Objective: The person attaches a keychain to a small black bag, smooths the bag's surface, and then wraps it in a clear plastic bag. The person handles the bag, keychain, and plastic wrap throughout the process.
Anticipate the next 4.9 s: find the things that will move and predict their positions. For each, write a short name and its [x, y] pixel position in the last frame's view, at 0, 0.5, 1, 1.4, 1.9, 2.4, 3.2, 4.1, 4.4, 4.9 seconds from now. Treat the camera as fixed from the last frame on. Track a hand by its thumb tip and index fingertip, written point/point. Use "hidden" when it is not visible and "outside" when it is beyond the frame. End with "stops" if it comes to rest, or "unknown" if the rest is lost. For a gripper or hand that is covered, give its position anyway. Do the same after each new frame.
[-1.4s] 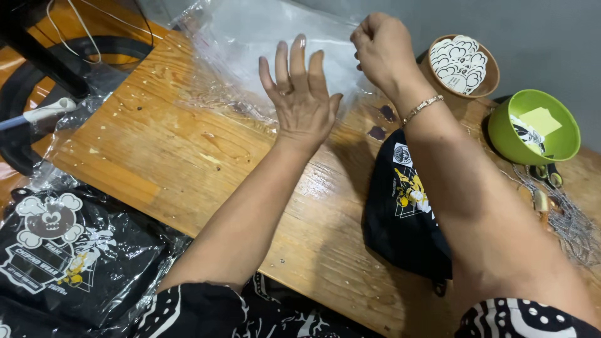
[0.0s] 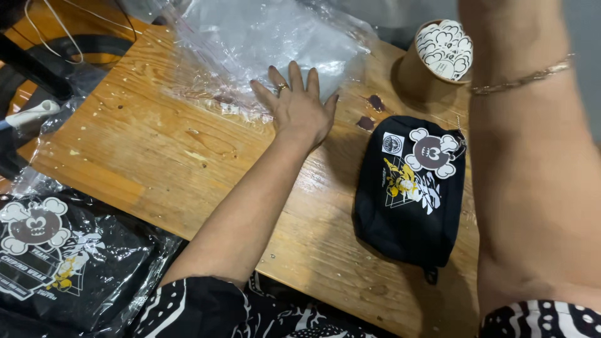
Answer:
clear plastic bag: hidden hidden [388, 201] [336, 188] [361, 217] [385, 238] [351, 205] [345, 202] [344, 203] [338, 198]
left hand: [337, 92]/[313, 68] [339, 93]/[312, 69] [347, 93]/[314, 75] [336, 80]/[394, 132] [417, 146]/[440, 157] [380, 110]/[457, 169] [282, 84]/[289, 74] [414, 163]/[391, 155] [465, 242]/[445, 209] [444, 226]/[437, 208]

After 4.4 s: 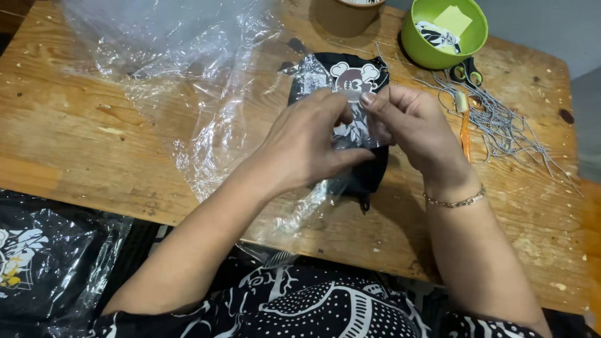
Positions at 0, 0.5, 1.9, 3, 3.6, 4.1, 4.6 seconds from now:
black printed pouch with skull keychain: [342, 127] [342, 127] [343, 126] [414, 157] [454, 173] [417, 167] [398, 157]
clear plastic bag: [249, 141] [246, 139] [232, 133] [255, 135] [259, 133] [245, 137] [249, 128]
left hand: [369, 155]/[350, 128] [347, 144]/[341, 128] [291, 88]/[286, 88] [315, 103]/[335, 99] [362, 106]/[345, 116] [346, 116]/[339, 104] [349, 95]/[349, 92]
right hand: [366, 103]/[374, 121] [365, 118]/[364, 111] [357, 124]/[376, 112] [439, 154]/[444, 125] [478, 161]/[476, 129] [443, 159]/[443, 124] [418, 151]/[424, 114]

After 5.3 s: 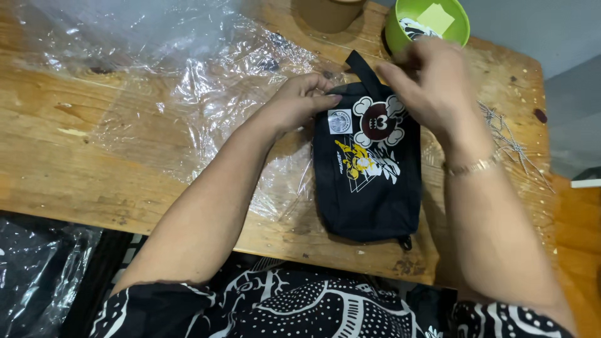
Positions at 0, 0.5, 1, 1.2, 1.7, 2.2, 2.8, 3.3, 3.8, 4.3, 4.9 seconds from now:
black printed pouch with skull keychain: [367, 161] [368, 167] [356, 171] [359, 167] [354, 164] [364, 164] [378, 159] [387, 162] [387, 161] [391, 161] [392, 160]
clear plastic bag: [224, 122] [219, 119] [220, 116] [219, 115] [217, 116] [215, 121] [216, 120] [225, 119] [226, 119] [238, 111] [234, 106]
left hand: [340, 101]/[336, 95] [337, 106]/[337, 102] [329, 101]/[331, 97] [327, 98]/[328, 93] [336, 94]/[329, 86] [318, 83]/[309, 87] [328, 92]/[312, 96] [338, 121]/[325, 105] [318, 115]/[314, 120] [366, 141]/[329, 100] [321, 137]/[328, 99]
right hand: [380, 68]/[398, 69] [382, 63]/[377, 68] [429, 52]/[408, 89] [453, 50]/[410, 65] [391, 147]/[383, 119] [402, 149]/[399, 128] [413, 145]/[408, 121] [422, 144]/[415, 119] [421, 144]/[417, 122] [423, 142]/[420, 119] [425, 142]/[424, 119]

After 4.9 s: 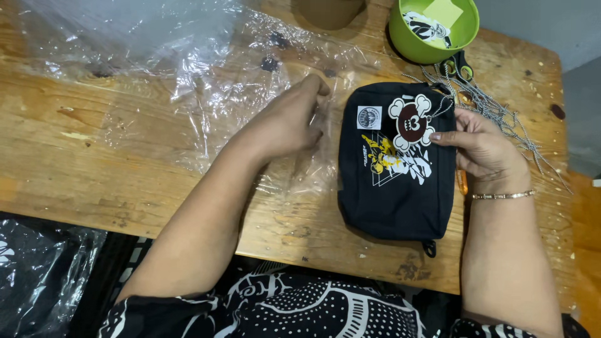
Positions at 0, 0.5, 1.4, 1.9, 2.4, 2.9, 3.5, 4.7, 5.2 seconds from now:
left hand: [320, 138]/[328, 99] [372, 118]/[346, 95] [320, 130]/[315, 118] [358, 113]/[340, 91] [348, 91]/[336, 104] [347, 87]/[340, 92] [339, 94]/[342, 94] [363, 125]/[357, 110] [364, 125]/[356, 111]
right hand: [431, 142]/[430, 117] [424, 145]/[420, 118] [432, 140]/[434, 116] [435, 134]/[437, 116] [438, 131]/[443, 116] [419, 129]/[425, 111] [425, 124]/[432, 105] [414, 159]/[431, 89] [409, 163]/[430, 89]

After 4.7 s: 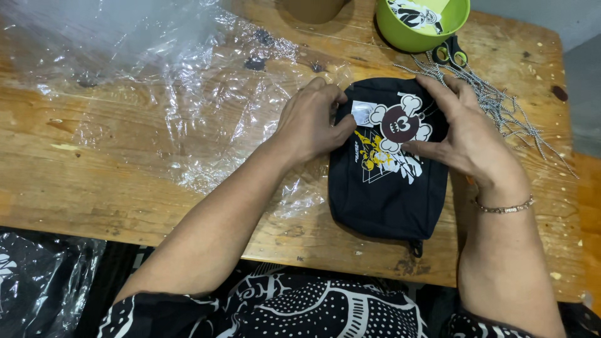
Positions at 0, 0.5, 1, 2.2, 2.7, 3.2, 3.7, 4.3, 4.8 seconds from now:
clear plastic bag: [214, 122] [215, 122] [216, 123] [223, 129] [236, 144] [243, 134] [251, 128] [266, 108] [266, 104]
left hand: [351, 120]/[345, 105] [353, 120]/[345, 105] [346, 114]/[342, 105] [337, 116]/[333, 62] [288, 69]/[295, 43] [258, 49]/[262, 21] [305, 46]/[290, 48] [354, 132]/[326, 134] [280, 48]/[275, 62]
right hand: [406, 152]/[420, 79] [401, 157]/[418, 78] [407, 151]/[444, 63] [330, 145]/[328, 127] [335, 149]/[336, 150] [339, 167]/[341, 149] [337, 150]/[330, 152] [347, 144]/[346, 150] [340, 151]/[326, 161]

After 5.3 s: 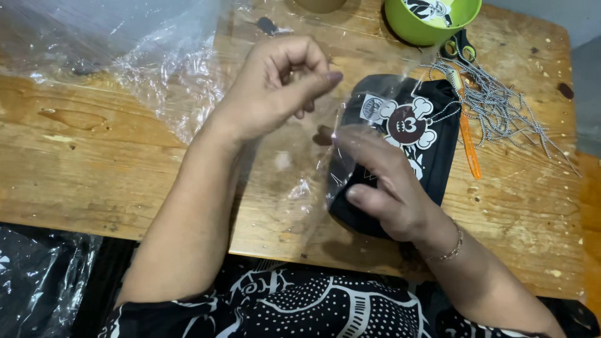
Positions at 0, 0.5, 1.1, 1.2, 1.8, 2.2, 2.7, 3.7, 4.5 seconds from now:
left hand: [338, 77]/[322, 89] [349, 103]/[334, 109] [317, 74]/[311, 90] [307, 68]/[301, 76] [293, 63]/[274, 43] [289, 59]/[268, 44] [339, 86]/[321, 77] [332, 91]/[312, 85] [388, 140]/[359, 96]
right hand: [353, 189]/[323, 134] [356, 166]/[344, 169] [343, 135]/[342, 139] [348, 138]/[345, 135] [365, 164]/[354, 158] [391, 98]/[401, 98] [379, 89]/[388, 91] [419, 90]/[423, 112] [388, 96]/[370, 71]

